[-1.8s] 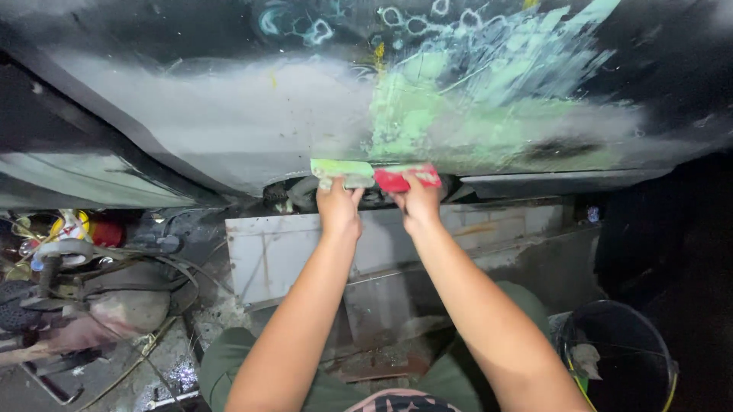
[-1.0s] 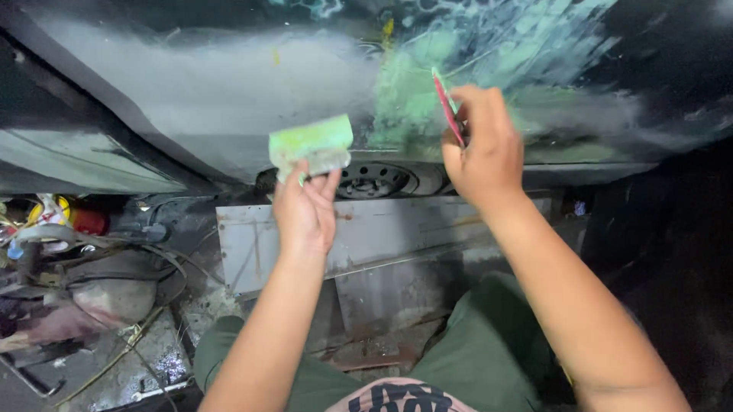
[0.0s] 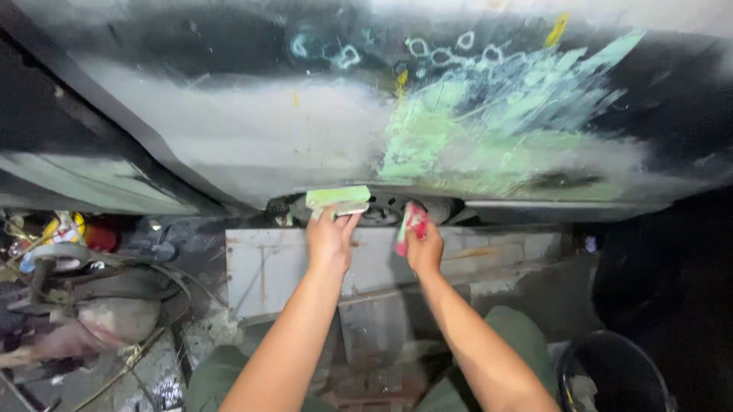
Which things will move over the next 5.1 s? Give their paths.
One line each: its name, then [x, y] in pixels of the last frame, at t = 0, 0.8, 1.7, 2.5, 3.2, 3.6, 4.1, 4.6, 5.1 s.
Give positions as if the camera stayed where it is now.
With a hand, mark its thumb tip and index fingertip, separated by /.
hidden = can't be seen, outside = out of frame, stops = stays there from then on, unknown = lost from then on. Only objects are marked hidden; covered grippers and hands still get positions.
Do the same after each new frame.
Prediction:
red plastic spreader: [411, 227] [432, 148] [410, 180] [404, 194] [563, 78] [429, 160] [414, 192] [412, 213] [432, 172]
putty-covered metal scraper: [338, 201] [353, 148] [364, 197] [361, 187] [318, 94] [346, 235] [319, 249] [326, 265] [331, 271]
left hand: [339, 207]/[330, 201] [351, 147]/[350, 147] [369, 198]/[359, 193] [357, 187]/[352, 186] [306, 125]/[296, 101] [347, 242]/[343, 241] [316, 260]/[311, 252] [324, 276]/[322, 270] [322, 282]/[321, 279]
right hand: [410, 231]/[416, 226] [434, 135]/[434, 139] [396, 184]/[389, 174] [415, 184]/[416, 191] [577, 73]/[566, 103] [436, 163]/[425, 148] [405, 200]/[393, 185] [421, 205]/[415, 210] [445, 160]/[444, 167]

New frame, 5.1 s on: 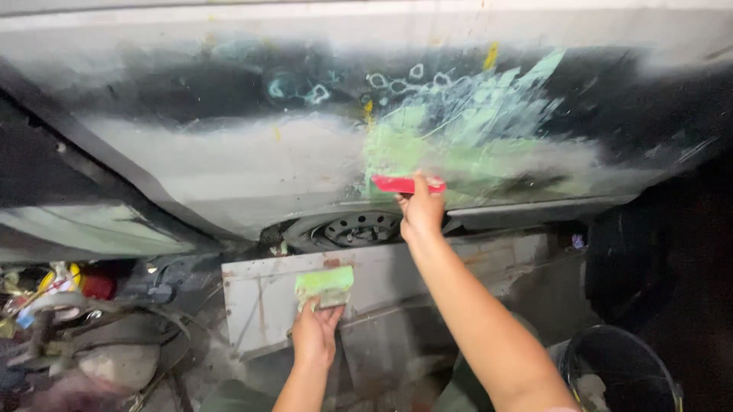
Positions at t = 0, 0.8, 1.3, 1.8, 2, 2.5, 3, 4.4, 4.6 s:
red plastic spreader: [408, 184] [417, 284] [424, 296] [429, 306] [426, 305] [432, 300] [453, 318] [428, 327] [431, 325]
putty-covered metal scraper: [324, 287] [362, 312] [386, 311] [382, 309] [398, 317] [383, 330] [376, 324] [393, 325] [410, 335]
left hand: [317, 298]/[316, 296] [345, 310]/[351, 295] [364, 307]/[372, 285] [372, 327]/[386, 301] [385, 340]/[404, 312] [366, 345]/[390, 318] [363, 326]/[363, 311] [384, 344]/[393, 323] [388, 362]/[407, 332]
right hand: [418, 172]/[418, 178] [422, 296]/[410, 286] [440, 323]/[417, 297] [438, 305]/[440, 317] [429, 304]/[434, 308] [444, 300]/[441, 295] [458, 330]/[445, 312] [443, 326]/[438, 317] [437, 320]/[432, 310]

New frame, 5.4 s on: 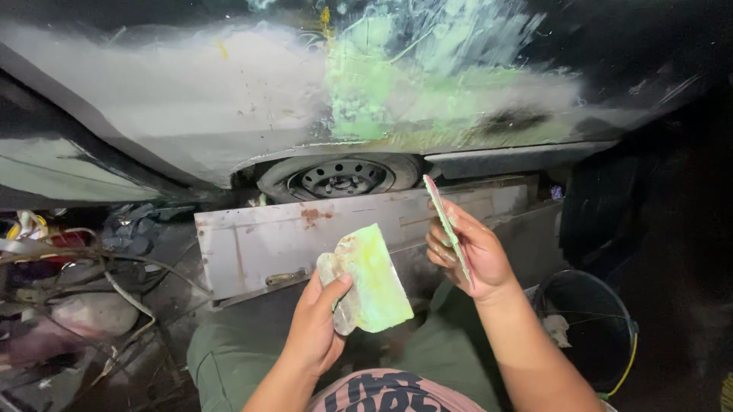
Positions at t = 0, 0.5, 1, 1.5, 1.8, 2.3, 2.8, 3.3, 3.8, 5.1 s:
red plastic spreader: [448, 230] [457, 235] [450, 239] [429, 243] [421, 243] [401, 264] [418, 252] [430, 223] [387, 270] [430, 256]
putty-covered metal scraper: [365, 280] [394, 299] [380, 298] [368, 289] [359, 293] [337, 285] [337, 279] [348, 278] [355, 276] [328, 274]
left hand: [347, 276]/[349, 253] [374, 287]/[377, 264] [361, 288]/[367, 263] [349, 282]/[346, 260] [339, 287]/[339, 266] [319, 282]/[315, 262] [319, 279]/[317, 260] [329, 276]/[325, 257] [341, 276]/[336, 259] [313, 285]/[306, 263]
right hand: [448, 216]/[430, 209] [451, 211]/[439, 223] [445, 222]/[437, 230] [442, 212]/[423, 228] [435, 226]/[423, 230] [417, 262]/[412, 278] [441, 250]/[428, 252] [436, 233]/[446, 221] [394, 279]/[385, 266] [440, 252]/[434, 241]

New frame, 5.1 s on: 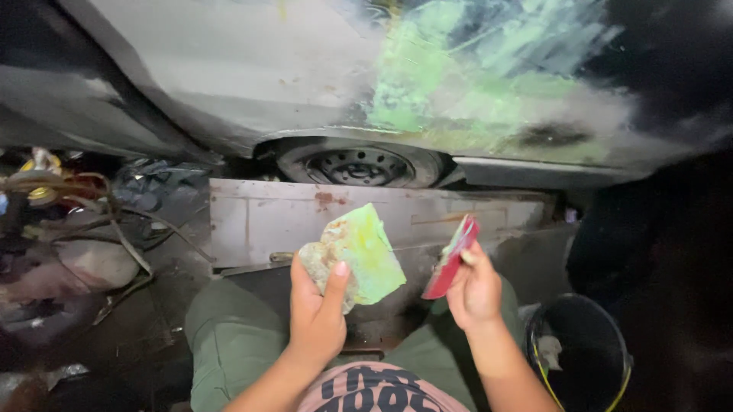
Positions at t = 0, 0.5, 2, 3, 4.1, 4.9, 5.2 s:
red plastic spreader: [451, 256] [472, 257] [417, 267] [431, 254] [424, 285] [416, 268] [415, 266]
putty-covered metal scraper: [354, 259] [390, 285] [370, 248] [377, 275] [367, 286] [390, 266] [387, 266]
left hand: [339, 267]/[332, 243] [376, 281]/[371, 260] [356, 269]/[360, 247] [355, 298]/[380, 271] [350, 282]/[344, 257] [370, 288]/[394, 261] [349, 298]/[382, 270]
right hand: [463, 254]/[458, 241] [466, 239]/[463, 246] [429, 268]/[423, 259] [443, 257]/[435, 248] [444, 284]/[425, 279] [425, 268]/[422, 259] [424, 264]/[420, 257]

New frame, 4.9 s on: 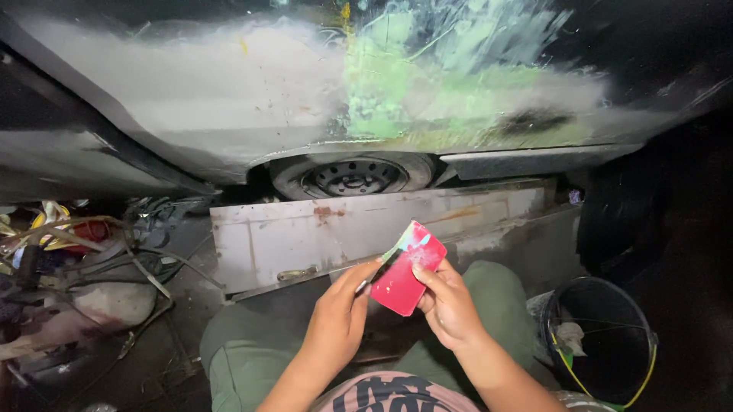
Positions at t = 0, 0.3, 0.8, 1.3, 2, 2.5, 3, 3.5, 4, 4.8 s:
red plastic spreader: [408, 269] [407, 266] [455, 242] [418, 285] [414, 284] [409, 263] [421, 243] [421, 276] [428, 248] [403, 192]
putty-covered metal scraper: [377, 270] [376, 271] [364, 295] [377, 296] [356, 286] [367, 253] [378, 253] [357, 276] [320, 205] [371, 196]
left hand: [361, 293]/[380, 264] [342, 305]/[371, 274] [348, 298]/[350, 276] [361, 299]/[355, 274] [337, 295]/[329, 263] [351, 274]/[366, 252] [340, 294]/[371, 259] [346, 274]/[350, 248] [291, 226]/[287, 186] [344, 224]/[362, 204]
right hand: [416, 268]/[414, 260] [414, 264]/[410, 258] [454, 253]/[447, 245] [429, 294]/[413, 273] [444, 297]/[409, 279] [420, 266]/[415, 254] [433, 246]/[427, 235] [441, 283]/[413, 270] [431, 259]/[420, 236] [413, 195]/[412, 188]

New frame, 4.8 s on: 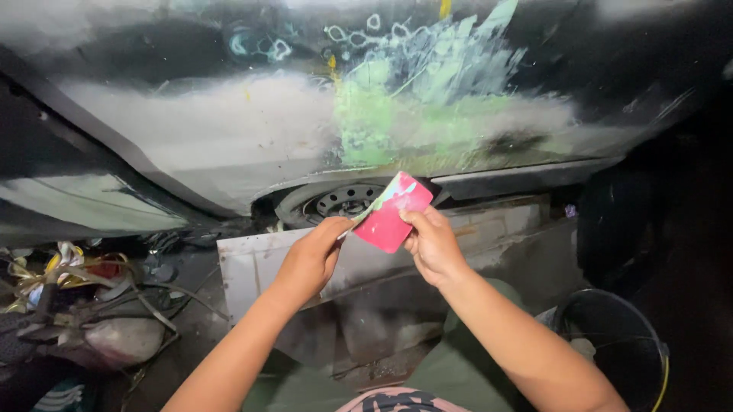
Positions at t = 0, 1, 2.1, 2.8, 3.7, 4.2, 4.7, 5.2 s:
red plastic spreader: [393, 212] [403, 243] [420, 173] [408, 269] [392, 264] [402, 256] [403, 285] [405, 289]
putty-covered metal scraper: [362, 216] [319, 207] [358, 248] [357, 267] [362, 255] [358, 291] [354, 287] [343, 262]
left hand: [339, 243]/[355, 224] [297, 213]/[295, 189] [350, 255]/[349, 243] [340, 263]/[340, 241] [353, 273]/[360, 262] [343, 286]/[347, 270] [344, 277]/[350, 260] [329, 275]/[332, 260]
right hand: [402, 214]/[401, 208] [408, 247]/[405, 238] [429, 181]/[430, 173] [429, 274]/[404, 260] [401, 264]/[396, 261] [407, 265]/[394, 251] [417, 291]/[397, 282] [413, 291]/[409, 288]

